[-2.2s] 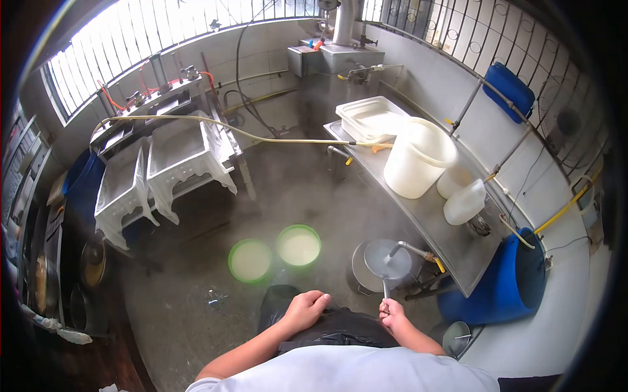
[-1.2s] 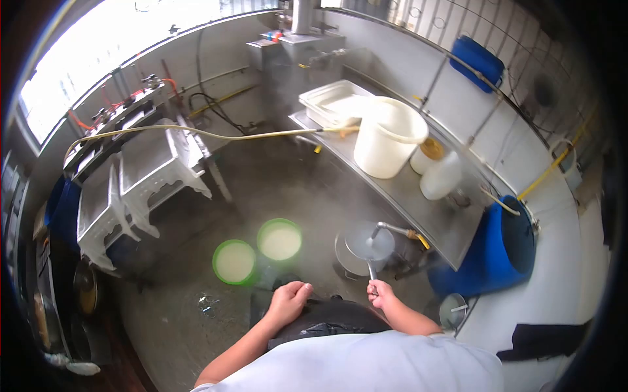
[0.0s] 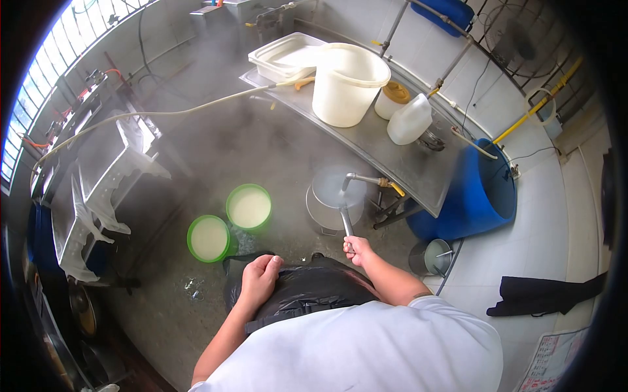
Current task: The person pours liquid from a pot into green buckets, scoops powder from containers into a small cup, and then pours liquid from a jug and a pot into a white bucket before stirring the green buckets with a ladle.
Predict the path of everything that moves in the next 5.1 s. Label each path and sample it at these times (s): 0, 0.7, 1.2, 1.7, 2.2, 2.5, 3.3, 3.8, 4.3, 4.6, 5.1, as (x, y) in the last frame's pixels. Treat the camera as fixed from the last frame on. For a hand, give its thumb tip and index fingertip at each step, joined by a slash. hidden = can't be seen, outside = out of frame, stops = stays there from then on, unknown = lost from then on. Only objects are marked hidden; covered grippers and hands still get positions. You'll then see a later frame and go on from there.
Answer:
metal ladle pot with handle: (339, 188) (337, 200) (353, 195) (330, 195) (324, 196) (329, 199) (328, 205) (327, 204) (329, 205) (327, 203) (326, 201)
left hand: (278, 255)/(280, 262) (277, 255)/(280, 261) (278, 256)/(279, 261) (274, 252)/(275, 256) (264, 259)/(269, 261) stops

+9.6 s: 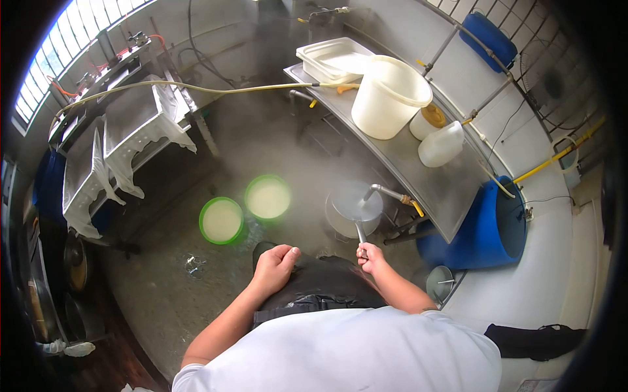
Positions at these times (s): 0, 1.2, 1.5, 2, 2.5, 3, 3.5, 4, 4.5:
metal ladle pot with handle: (356, 203) (354, 200) (354, 208) (363, 215) (364, 194) (381, 189) (383, 186) (408, 260) (473, 283)
left hand: (296, 247)/(297, 253) (294, 251)/(294, 257) (293, 250)/(292, 255) (294, 249)/(295, 254) (342, 230)/(340, 236) (359, 241)/(359, 241) (357, 237)/(356, 240) (395, 285)/(380, 292) (383, 267)/(376, 272)
right hand: (360, 242)/(362, 245) (356, 243)/(358, 246) (357, 245)/(360, 247) (363, 244)/(364, 246) (364, 234)/(363, 234) (397, 231)/(407, 221) (394, 233)/(400, 229) (394, 286)/(388, 290) (444, 302)/(443, 304)

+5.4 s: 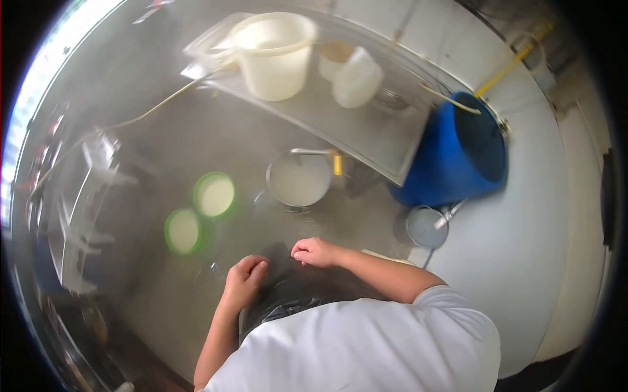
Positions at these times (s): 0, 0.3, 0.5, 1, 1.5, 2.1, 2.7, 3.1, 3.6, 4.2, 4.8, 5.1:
large white bucket: (273, 55) (273, 55) (270, 53) (241, 64) (100, 253) (37, 227) (37, 253) (37, 253) hidden hidden hidden hidden
left hand: (265, 260)/(267, 260) (200, 282)/(205, 281) (182, 283)/(188, 283) (147, 299)/(155, 299) (121, 336)/(126, 335) (106, 355)/(110, 354) (79, 346)/(82, 346) (79, 372)/(78, 366) (80, 374)/(77, 368) (89, 388)/(88, 382) outside/(93, 390) outside/(94, 390)
right hand: (298, 250)/(296, 251) (234, 191)/(236, 188) (253, 49)/(285, 41) (252, 59)/(252, 49) (82, 244)/(77, 242) (40, 240)/(40, 233) (53, 307)/(56, 307) (60, 339)/(62, 339) (62, 352)/(66, 353) (65, 354)/(67, 354) stops

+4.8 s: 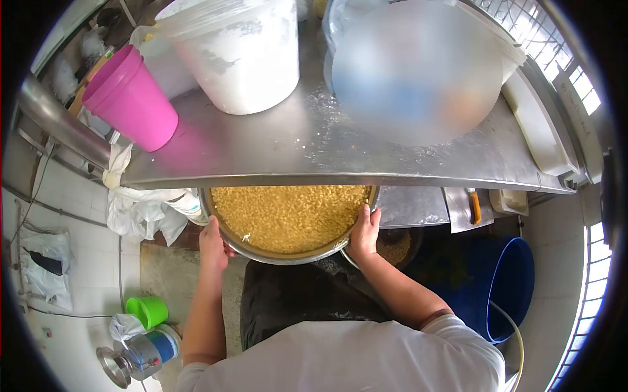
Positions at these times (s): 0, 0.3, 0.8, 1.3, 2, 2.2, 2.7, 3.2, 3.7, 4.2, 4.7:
large steel bowl of soybeans: (289, 216) (290, 213) (303, 208) (305, 213) stops
metal spoon: hidden hidden (523, 52) (523, 52) (503, 47) (503, 36) (537, 46) hidden (406, 20) (349, 109) (382, 14)
powder-coated white plastic tub: (238, 54) (238, 54) (238, 54) (238, 54) (238, 54) (238, 54) (238, 54) (235, 29) (300, 53) (301, 51) (277, 27)
left hand: (212, 213)/(225, 222) (212, 211)/(227, 218) (250, 231)/(236, 223) (288, 225)/(280, 218) (282, 225)/(277, 222) (279, 228)/(275, 223) (212, 135)/(122, 93) (246, 54)/(176, 16) (310, 150)/(293, 94) (317, 153)/(325, 107) (307, 126)/(234, 26)
right hand: (365, 205)/(366, 199) (361, 210)/(368, 202) (372, 237)/(371, 228) (523, 176)/(532, 172) (511, 47)/(511, 44) (522, 36)/(521, 34) (575, 77)/(570, 68) unknown

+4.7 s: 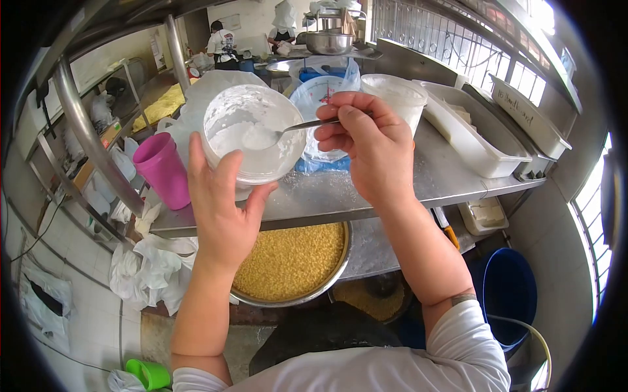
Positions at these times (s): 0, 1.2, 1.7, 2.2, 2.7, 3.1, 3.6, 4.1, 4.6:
metal spoon: (289, 128) (354, 24) (390, 21) (417, 92) (418, 93) (436, 125) (440, 126) (441, 131) (431, 131)
powder-coated white plastic tub: (253, 135) (241, 142) stops
translucent tub of cream powder: (397, 101) (397, 101) (397, 101) (397, 101) (397, 101) (411, 112) (415, 110) (423, 115) (418, 111)
left hand: (269, 183)/(239, 146) (244, 148)/(209, 126) (243, 148)/(206, 119) (246, 157)/(203, 127) (242, 162)/(202, 138) (391, 118)/(397, 94) (409, 140)/(409, 136) (415, 157)/(417, 151) (413, 151)/(415, 140)
right hand: (348, 103)/(334, 97) (393, 9)/(378, 3) (431, 20)/(420, 10) (427, 80)/(422, 77) (428, 82)/(423, 79) (454, 114)/(447, 107) (460, 116)/(454, 106) (465, 122)/(459, 114) (460, 128)/(453, 118)

